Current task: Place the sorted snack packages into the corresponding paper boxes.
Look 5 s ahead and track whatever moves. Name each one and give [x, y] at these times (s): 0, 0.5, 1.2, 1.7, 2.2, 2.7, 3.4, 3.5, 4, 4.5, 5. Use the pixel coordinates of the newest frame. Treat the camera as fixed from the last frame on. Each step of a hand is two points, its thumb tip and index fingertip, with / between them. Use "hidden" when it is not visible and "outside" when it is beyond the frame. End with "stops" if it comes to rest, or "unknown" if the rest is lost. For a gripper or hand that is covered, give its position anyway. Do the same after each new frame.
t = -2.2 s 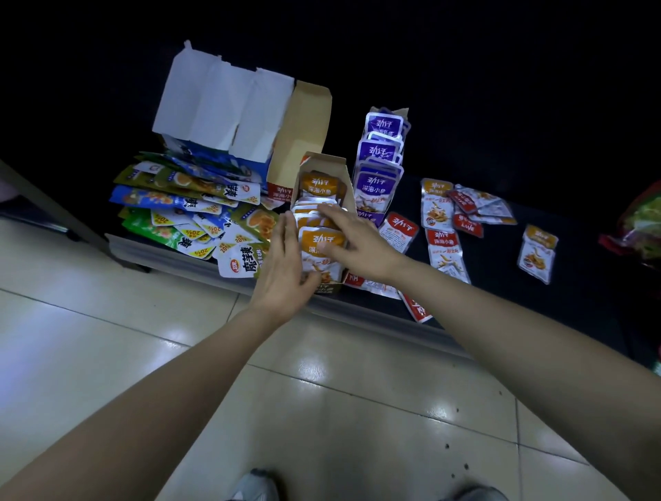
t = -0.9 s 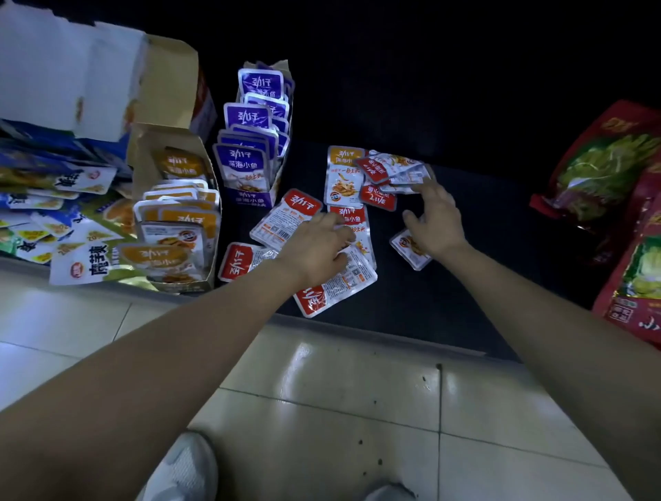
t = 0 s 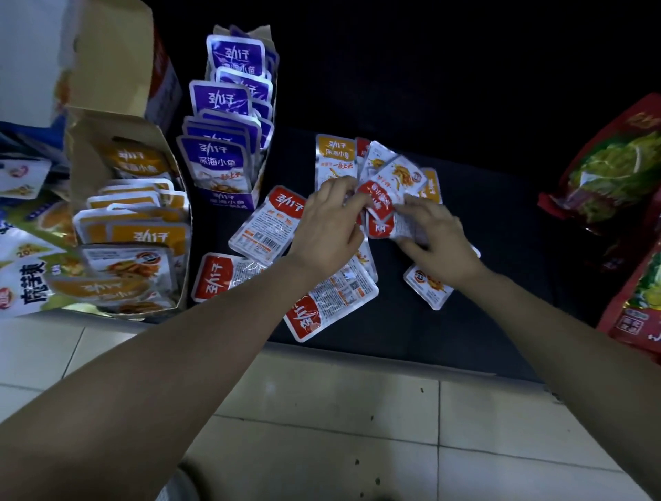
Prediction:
orange and white snack packet: [437, 281] [437, 281] [437, 281] [461, 317] [436, 302] [307, 231] [300, 231] [305, 230] [308, 221] [325, 211] [331, 207]
orange and white snack packet: [336, 163] [336, 163] [336, 163] [336, 163] [336, 163] [336, 163] [364, 187] [377, 196] [402, 194] [456, 167] [348, 208]
orange and white snack packet: [424, 189] [393, 223] [424, 262] [394, 237] [386, 253] [287, 206] [278, 207] [280, 204] [283, 198] [298, 189] [315, 189]
red and white snack packet: [390, 226] [402, 284] stops
red and white snack packet: [390, 186] [359, 216] [347, 263] stops
red and white snack packet: [376, 162] [376, 162] [376, 162] [376, 162] [376, 162] [378, 181] [448, 215] stops
left hand: [353, 224]/[364, 203] [359, 240]/[348, 225] [422, 227]/[425, 183] [386, 245]/[380, 234] [369, 244]/[382, 245] [299, 218]/[282, 208] [290, 220]/[273, 214] [292, 218]/[271, 210] [294, 212]/[278, 206] [306, 202]/[295, 199] [338, 208]/[311, 203]
right hand: [397, 236]/[395, 205] [391, 236]/[402, 194] [431, 255]/[428, 249] [427, 309]/[489, 268] [435, 265]/[440, 246] [359, 210]/[355, 187] [369, 214]/[365, 211] [387, 216]/[389, 231] [380, 211]/[408, 198] [465, 165]/[465, 165] [359, 194]/[362, 202]

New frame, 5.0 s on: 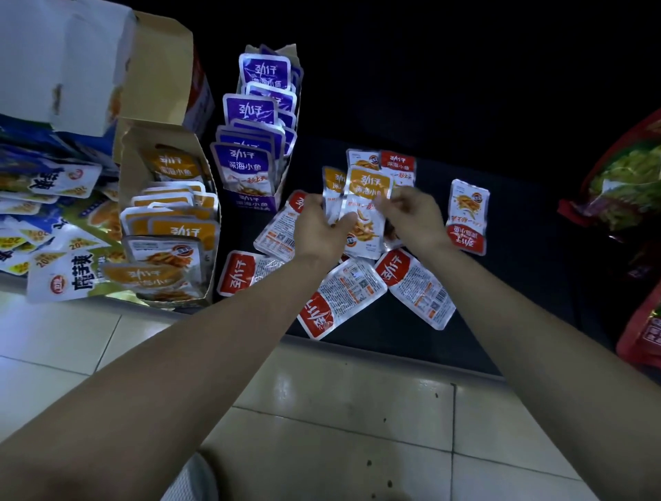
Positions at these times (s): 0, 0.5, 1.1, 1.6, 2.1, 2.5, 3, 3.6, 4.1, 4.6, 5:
brown paper box of orange snacks: [168, 215] [168, 215] [168, 215] [167, 219] [169, 218] [158, 221] [164, 220] [152, 223] [147, 226] [145, 225] [137, 228]
orange and white snack packet: [365, 212] [369, 212] [375, 233] [247, 188] [197, 195] [152, 233] [155, 264] [136, 264] [138, 280] [143, 286] [139, 288]
orange and white snack packet: [334, 193] [336, 194] [344, 201] [223, 178] [184, 172] [153, 171] [165, 204] [147, 207] [161, 229] [159, 234] [158, 239]
red and white snack packet: [397, 172] [420, 202] [418, 210] stops
left hand: [355, 211]/[330, 206] [358, 210]/[330, 199] [357, 221]/[334, 226] [156, 302]/[177, 206] [166, 253]/[153, 205] [142, 256]/[125, 211] [152, 278]/[123, 245] [144, 278]/[112, 236] [161, 283]/[107, 208] [164, 288]/[121, 210] [152, 285]/[108, 213]
right hand: [376, 198]/[378, 206] [417, 208]/[418, 200] [363, 214]/[359, 209] [243, 175]/[246, 156] [198, 186]/[218, 150] [160, 226]/[180, 178] [164, 258]/[191, 218] [167, 252]/[180, 238] [149, 252]/[168, 221] [163, 265]/[162, 214] [161, 269]/[157, 224]

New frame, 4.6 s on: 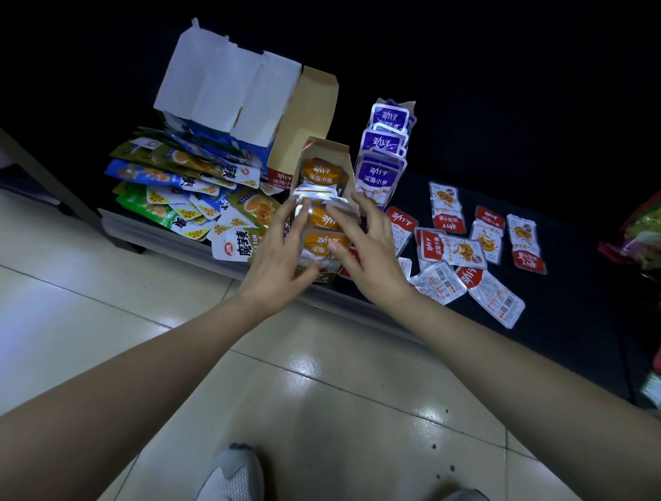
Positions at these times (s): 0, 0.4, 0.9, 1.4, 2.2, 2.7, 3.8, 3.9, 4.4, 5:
brown paper box of orange snacks: [323, 210] [322, 210] [321, 209] [328, 201] [341, 168] [349, 147] stops
red paper box with tan interior: [303, 124] [303, 124] [303, 124] [303, 124] [303, 124] [303, 124] [302, 192] [304, 202] stops
orange and white snack packet: [322, 251] [322, 251] [321, 249] [328, 238] [332, 197] [345, 178] hidden hidden hidden hidden
orange and white snack packet: [325, 218] [326, 221] [318, 217] [328, 207] [341, 174] [348, 154] hidden hidden hidden hidden
red and white snack packet: [358, 273] [358, 273] [358, 273] [358, 273] [358, 273] [358, 273] hidden hidden [383, 274] [391, 273]
red and white snack packet: [437, 284] [437, 284] [437, 284] [437, 284] [437, 284] [437, 284] [437, 284] [437, 284] [425, 294] [446, 275]
left hand: [322, 258]/[309, 197] [316, 254]/[305, 197] [317, 257]/[293, 203] [329, 251]/[316, 221] [333, 209]/[317, 188] [318, 191]/[322, 167] [295, 236]/[294, 223] [294, 243]/[297, 236] [378, 264]/[382, 240] [414, 284]/[401, 251]
right hand: [331, 239]/[331, 204] [330, 242]/[328, 210] [329, 242]/[326, 207] [328, 237]/[346, 201] [346, 203]/[363, 194] [357, 206]/[362, 183] [319, 244]/[321, 233] [326, 252]/[325, 245] [434, 282]/[431, 264] [434, 304]/[441, 256]

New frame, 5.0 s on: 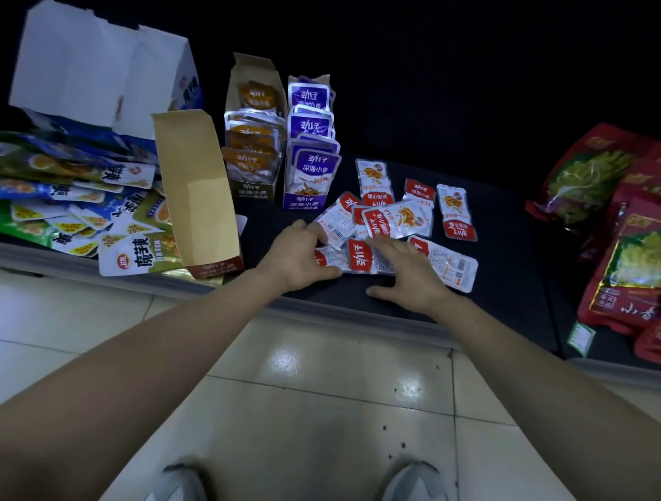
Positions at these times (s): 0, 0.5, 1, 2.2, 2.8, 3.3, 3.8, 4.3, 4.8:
red and white snack packet: [330, 259] [345, 242] [333, 230] [320, 249] [342, 245] [341, 229] [332, 228] [334, 226] hidden
red and white snack packet: [370, 257] [369, 251] [343, 262] [328, 278] hidden hidden hidden hidden hidden
red and white snack packet: [337, 219] [337, 219] [337, 219] [400, 232] [371, 244] [360, 253] [349, 254] [352, 254] [363, 272]
red and white snack packet: hidden hidden hidden [403, 270] hidden hidden [404, 256] [412, 222] [375, 244]
red and white snack packet: [443, 263] [443, 263] [443, 263] [443, 263] [443, 263] [443, 263] [443, 263] [443, 263] [432, 276]
left hand: [340, 270]/[325, 237] [343, 233]/[330, 225] [334, 231]/[329, 223] [322, 242]/[312, 234] [355, 222]/[351, 230] [358, 236]/[349, 226] [346, 233]/[338, 227] [350, 235]/[342, 227] [380, 235]/[362, 229]
right hand: [365, 288]/[369, 237] [363, 248]/[356, 241] [365, 241]/[355, 221] [405, 233]/[407, 242] [386, 268]/[383, 229] [385, 254]/[382, 247] [394, 274]/[418, 226] [410, 252]/[411, 236] [442, 273]/[429, 239]

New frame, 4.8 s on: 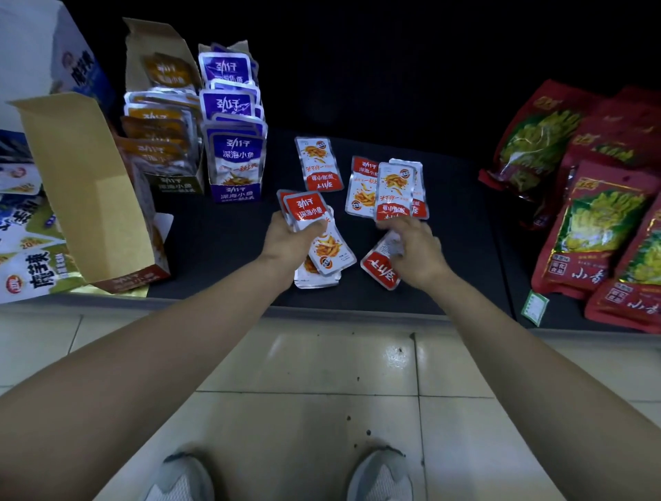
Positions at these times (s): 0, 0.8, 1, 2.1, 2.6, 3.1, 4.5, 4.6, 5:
red paper box with tan interior: [93, 193] [93, 193] [93, 193] [93, 193] [93, 193] [93, 193] [129, 236] [130, 239] [117, 219]
red and white snack packet: [319, 232] [316, 237] [313, 227] [299, 228] hidden hidden hidden hidden hidden
red and white snack packet: [386, 259] [367, 233] [349, 241] [323, 249] [302, 259] [301, 243] hidden hidden hidden
red and white snack packet: [393, 192] [393, 192] [393, 192] [398, 239] [342, 268] [341, 231] [84, 163] [72, 170] [70, 191]
left hand: [323, 223]/[306, 217] [321, 228]/[304, 219] [329, 223]/[318, 217] [322, 240]/[306, 218] [331, 259]/[323, 227] [315, 239]/[298, 214] [92, 221]/[51, 184] [94, 230]/[48, 185] [96, 230]/outside
right hand: [394, 256]/[379, 222] [381, 231]/[373, 226] [358, 240]/[357, 238] [402, 223]/[406, 202] [336, 252]/[338, 231] [342, 234]/[334, 231] [105, 177]/[122, 147] [99, 182]/[115, 151] [87, 196]/[99, 165]

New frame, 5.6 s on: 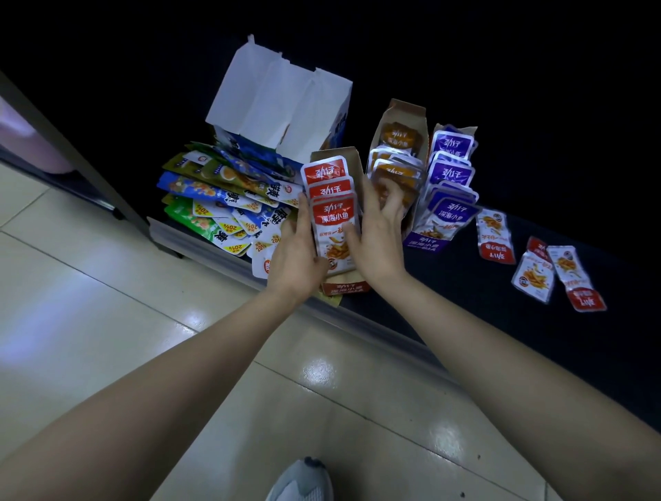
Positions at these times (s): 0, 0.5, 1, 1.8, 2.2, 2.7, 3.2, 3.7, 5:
red and white snack packet: [336, 233] [351, 243] [355, 253] stops
red and white snack packet: [576, 278] [576, 278] [576, 278] [576, 278] [576, 278] [576, 278] [575, 278] [539, 302] [365, 218]
red and white snack packet: [535, 270] [535, 270] [539, 266] [525, 290] [546, 303] [536, 296] [490, 279] [476, 269] [366, 178]
red and white snack packet: [495, 237] [495, 237] [495, 237] [479, 301] [477, 288] [501, 301] [475, 306] [461, 297] hidden
left hand: [330, 250]/[300, 187] [341, 231]/[328, 197] [492, 289]/[498, 265] [511, 297]/[487, 253] [479, 270]/[467, 260] [507, 314]/[517, 298] [491, 287]/[489, 280] [476, 276]/[472, 268] [334, 245]/[321, 229]
right hand: [346, 218]/[362, 179] [378, 229]/[384, 207] [521, 298]/[528, 272] [525, 315]/[561, 289] [540, 317]/[567, 304] [548, 303]/[537, 296] [541, 293]/[563, 273] [544, 302]/[549, 302] [368, 208]/[376, 188]

